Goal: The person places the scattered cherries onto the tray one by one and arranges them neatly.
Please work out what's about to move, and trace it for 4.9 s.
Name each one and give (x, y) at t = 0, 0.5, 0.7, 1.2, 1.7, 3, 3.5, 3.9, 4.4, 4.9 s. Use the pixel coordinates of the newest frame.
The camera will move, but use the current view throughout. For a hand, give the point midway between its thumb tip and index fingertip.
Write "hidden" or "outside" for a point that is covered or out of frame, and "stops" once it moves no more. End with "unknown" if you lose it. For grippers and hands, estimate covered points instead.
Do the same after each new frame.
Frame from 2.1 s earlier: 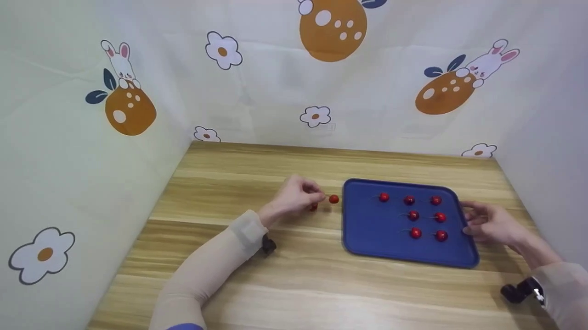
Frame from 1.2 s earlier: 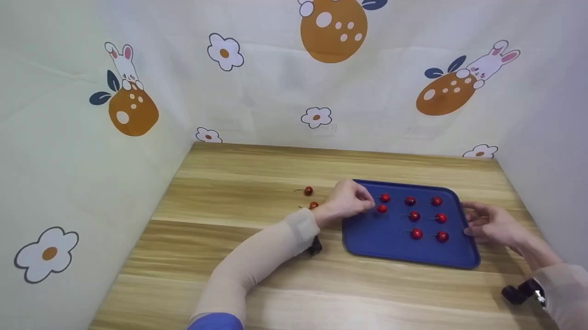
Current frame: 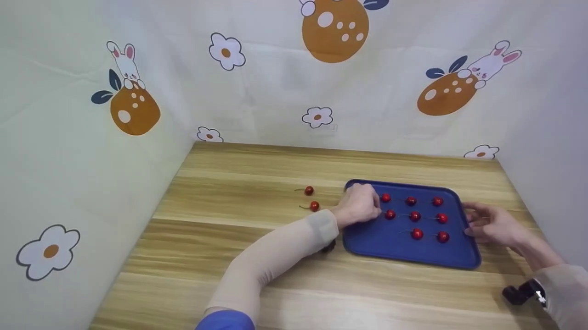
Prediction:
red cherry with stem: (309, 191) (309, 191) (309, 191) (309, 191) (309, 191) (309, 191) (309, 189) (309, 188) (312, 182) (330, 187)
left hand: (376, 214) (376, 216) (375, 216) (363, 208) (336, 195) (297, 193) (298, 193) (297, 193) (298, 187) (316, 192)

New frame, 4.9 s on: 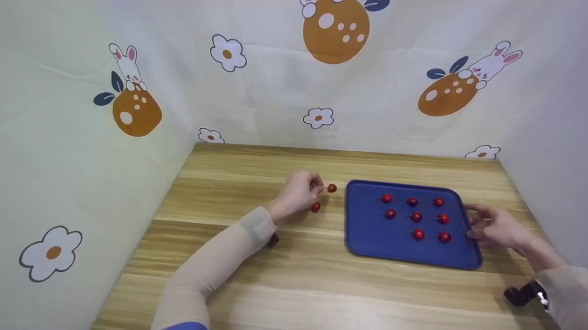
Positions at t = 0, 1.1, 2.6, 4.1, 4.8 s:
red cherry with stem: (332, 188) (381, 214) (389, 223) (394, 228) (392, 230)
left hand: (317, 192) (365, 214) (375, 229) (377, 230) (358, 210)

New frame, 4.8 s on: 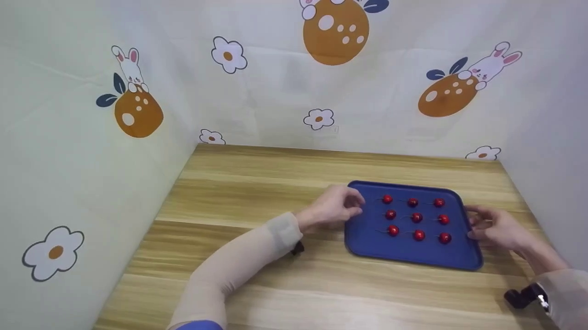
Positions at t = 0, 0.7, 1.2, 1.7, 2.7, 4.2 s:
red cherry with stem: (316, 208) (316, 208) (316, 208) (317, 208) (345, 194) (367, 199)
left hand: (358, 211) (306, 200) (307, 212) (308, 214) (335, 202) (359, 202)

